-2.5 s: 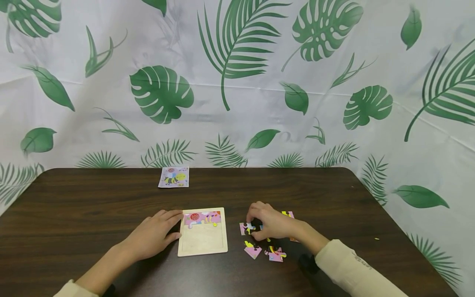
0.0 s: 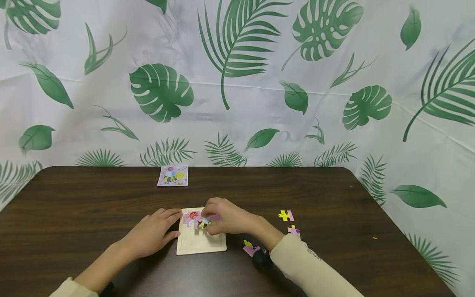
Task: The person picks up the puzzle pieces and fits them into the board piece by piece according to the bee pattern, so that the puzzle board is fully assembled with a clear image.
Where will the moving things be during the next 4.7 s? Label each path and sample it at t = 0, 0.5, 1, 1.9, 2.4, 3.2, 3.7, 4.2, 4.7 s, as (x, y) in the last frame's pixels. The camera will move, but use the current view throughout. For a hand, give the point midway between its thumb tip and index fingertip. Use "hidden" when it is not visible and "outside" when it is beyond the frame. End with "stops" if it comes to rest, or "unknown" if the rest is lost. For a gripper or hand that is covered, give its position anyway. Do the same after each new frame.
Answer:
pink edge puzzle piece with bee wing and tail: (202, 224) (191, 227) stops
right hand: (206, 225) (197, 228) (196, 230) (195, 232) (195, 231) (207, 221) (229, 218) (253, 220) (270, 227)

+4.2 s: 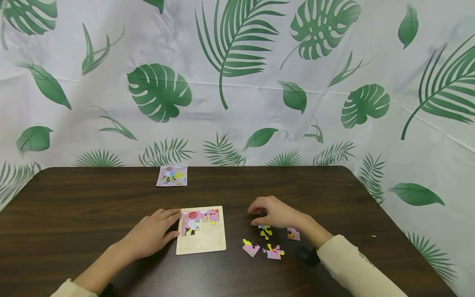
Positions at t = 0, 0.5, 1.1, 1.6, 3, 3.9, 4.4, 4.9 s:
puzzle piece with yellow-black stripes and blue wing: (265, 231) (265, 231) (265, 229) (265, 229) (264, 228) (253, 220) (234, 219) (216, 221)
right hand: (253, 220) (269, 226) (270, 231) (270, 231) (270, 229) (259, 222) (240, 220) (223, 223)

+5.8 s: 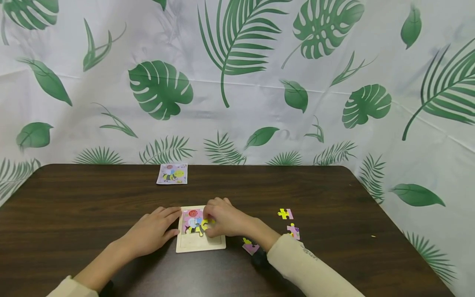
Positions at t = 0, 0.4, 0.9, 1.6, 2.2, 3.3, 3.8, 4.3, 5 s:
right hand: (208, 228) (208, 229) (208, 230) (206, 228) (207, 227) (265, 211) (290, 214) stops

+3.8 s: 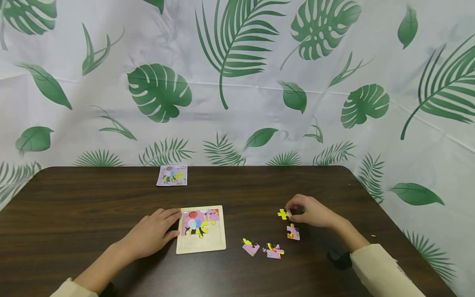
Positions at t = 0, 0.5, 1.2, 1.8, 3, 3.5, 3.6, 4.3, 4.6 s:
yellow and pink puzzle piece with bee face: (284, 214) (284, 214) (285, 215) (285, 215) (285, 215) (274, 211) (271, 210) (229, 216) (219, 220)
right hand: (289, 214) (290, 215) (290, 217) (290, 216) (291, 212) (280, 208) (277, 207) (235, 211) (226, 214)

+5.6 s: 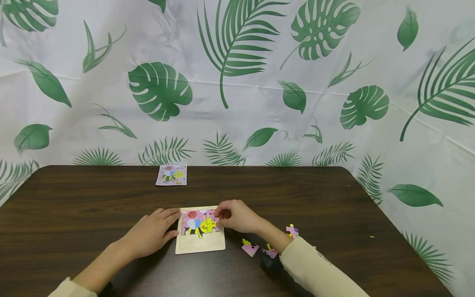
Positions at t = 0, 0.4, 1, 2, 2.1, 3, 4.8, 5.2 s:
pink corner puzzle piece with yellow-black tab: (250, 247) (250, 247) (250, 247) (250, 247) (250, 247) (250, 248) (248, 242) (242, 238)
right hand: (218, 223) (219, 228) (216, 227) (221, 225) (225, 226) (255, 244) (254, 242) (247, 238)

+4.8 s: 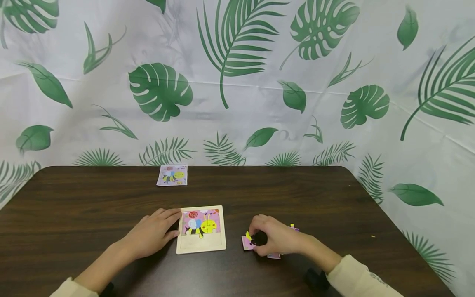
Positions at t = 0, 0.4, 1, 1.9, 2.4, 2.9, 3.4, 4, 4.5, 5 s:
pink corner puzzle piece with yellow-black tab: (249, 242) (242, 237) (222, 236) (190, 238) (187, 239) stops
right hand: (255, 242) (248, 238) (227, 238) (198, 240) (193, 243) (193, 244) (192, 241) (189, 241) (188, 242) (189, 246)

